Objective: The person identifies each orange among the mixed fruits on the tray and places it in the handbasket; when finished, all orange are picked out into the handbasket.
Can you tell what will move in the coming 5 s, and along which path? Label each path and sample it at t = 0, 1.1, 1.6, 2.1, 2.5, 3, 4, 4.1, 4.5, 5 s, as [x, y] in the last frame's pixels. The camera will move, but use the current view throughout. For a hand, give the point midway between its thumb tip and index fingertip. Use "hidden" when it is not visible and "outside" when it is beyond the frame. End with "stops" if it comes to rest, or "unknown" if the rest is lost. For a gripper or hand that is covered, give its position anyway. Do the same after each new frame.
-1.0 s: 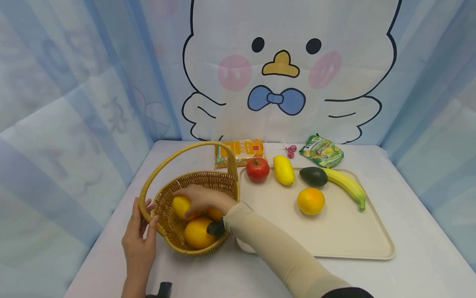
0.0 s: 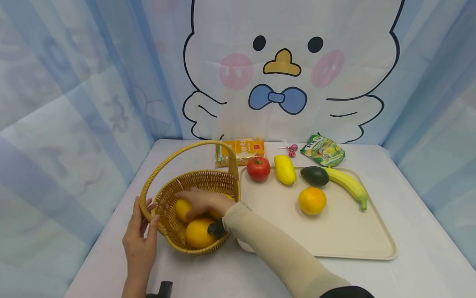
right hand: [183, 206] [189, 187] [198, 186] [211, 186] [231, 182] [257, 179] [307, 173] [310, 174] [318, 177] [319, 179]

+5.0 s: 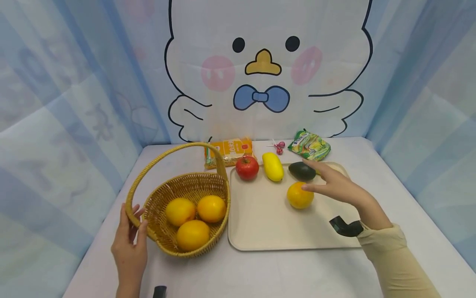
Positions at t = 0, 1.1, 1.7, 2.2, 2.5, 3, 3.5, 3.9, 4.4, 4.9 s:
orange: [300, 195] [300, 195] [300, 195] [300, 195] [300, 195] [301, 194] [303, 186] [303, 182] [297, 181] [287, 180]
right hand: [303, 173] [301, 182] [298, 188] [298, 188] [297, 188] [298, 187] [302, 178] [302, 175] [294, 175] [284, 174]

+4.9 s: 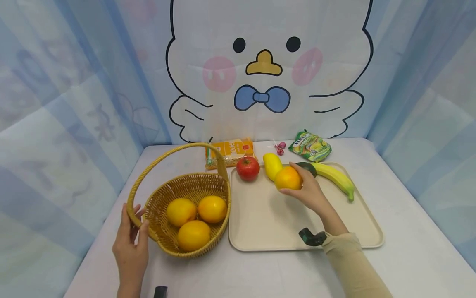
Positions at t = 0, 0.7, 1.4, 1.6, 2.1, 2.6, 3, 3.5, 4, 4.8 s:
orange: [289, 180] [266, 177] [253, 176] [251, 176] [243, 176] [235, 178] [229, 179] [222, 180] [215, 180] [203, 179]
right hand: [285, 175] [264, 172] [250, 171] [247, 172] [239, 173] [231, 175] [226, 175] [219, 176] [213, 177] [200, 176]

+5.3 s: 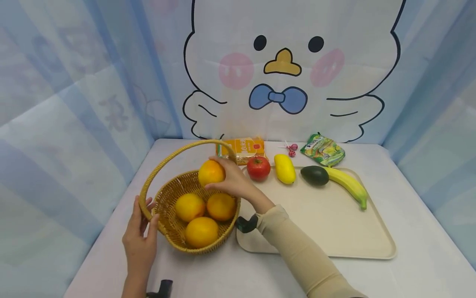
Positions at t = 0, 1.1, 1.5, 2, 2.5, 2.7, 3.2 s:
orange: [212, 175] [204, 180] [203, 183] [204, 184] stops
right hand: [209, 171] [201, 175] [201, 178] stops

